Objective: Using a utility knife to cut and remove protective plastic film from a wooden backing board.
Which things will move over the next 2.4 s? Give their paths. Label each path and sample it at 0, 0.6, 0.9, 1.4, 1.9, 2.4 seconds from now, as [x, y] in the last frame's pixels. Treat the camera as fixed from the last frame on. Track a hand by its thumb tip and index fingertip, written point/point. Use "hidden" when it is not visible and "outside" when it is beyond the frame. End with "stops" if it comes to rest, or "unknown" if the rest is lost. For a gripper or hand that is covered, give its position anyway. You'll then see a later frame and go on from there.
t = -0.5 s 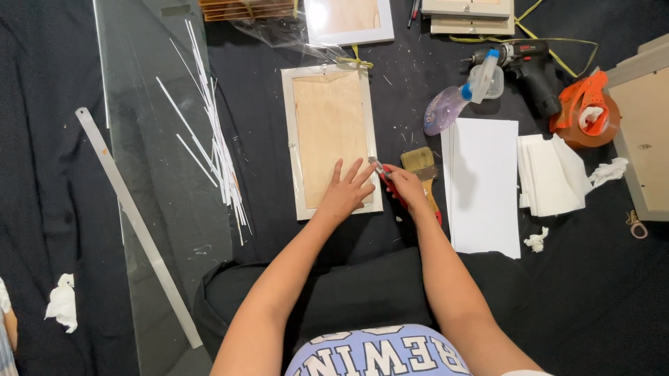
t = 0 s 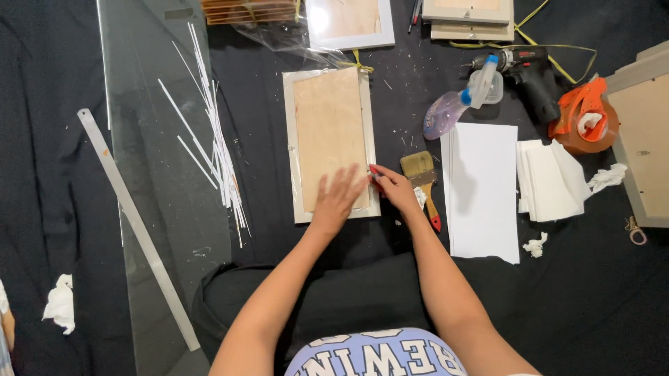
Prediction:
wooden backing board: [329, 139] [322, 132] [277, 125] [254, 145] [250, 150] [250, 150]
red utility knife: [384, 184] [381, 178] [394, 181] [395, 173] [394, 183] [394, 183]
paintbrush with red-tipped wooden handle: [422, 181] [422, 181] [422, 181] [422, 181] [430, 181] [422, 164]
left hand: [347, 194]/[365, 178] [321, 192]/[332, 178] [279, 193]/[294, 180] [259, 208]/[277, 188] [283, 217]/[279, 195] [316, 222]/[295, 191]
right hand: [376, 177]/[372, 167] [381, 173]/[377, 160] [393, 172]/[395, 171] [390, 177]/[398, 169] [432, 196]/[447, 195] [435, 175]/[433, 168]

